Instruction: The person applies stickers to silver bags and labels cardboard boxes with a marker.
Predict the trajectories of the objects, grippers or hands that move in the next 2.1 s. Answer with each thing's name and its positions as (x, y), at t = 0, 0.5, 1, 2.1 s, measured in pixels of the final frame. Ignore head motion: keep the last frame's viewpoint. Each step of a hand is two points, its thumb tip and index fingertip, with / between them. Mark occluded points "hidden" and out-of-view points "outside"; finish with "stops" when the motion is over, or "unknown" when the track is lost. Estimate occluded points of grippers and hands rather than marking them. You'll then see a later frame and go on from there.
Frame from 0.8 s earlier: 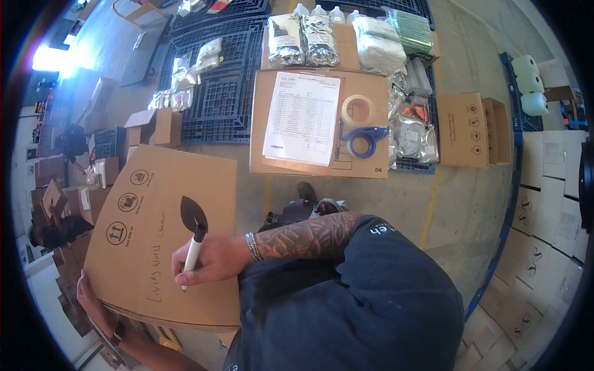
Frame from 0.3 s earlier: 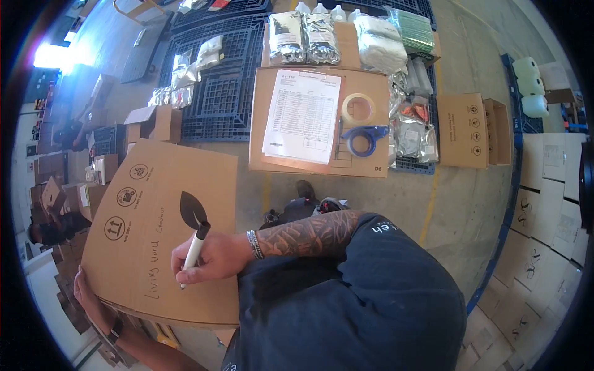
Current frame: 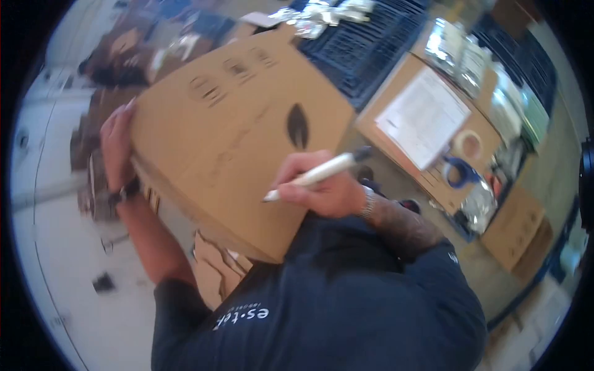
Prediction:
white marker with black cap: (318, 173) (289, 189) (287, 181) (289, 159)
cardboard box with leaf logo and handwriting: (241, 144) (237, 163) (234, 165) (232, 172)
left hand: (127, 110)/(133, 105) (131, 120)/(141, 117) (131, 119)/(141, 120) (127, 127)/(138, 128)
right hand: (281, 194)/(281, 192) (254, 206)/(258, 204) (252, 198)/(259, 201) (258, 173)/(270, 180)

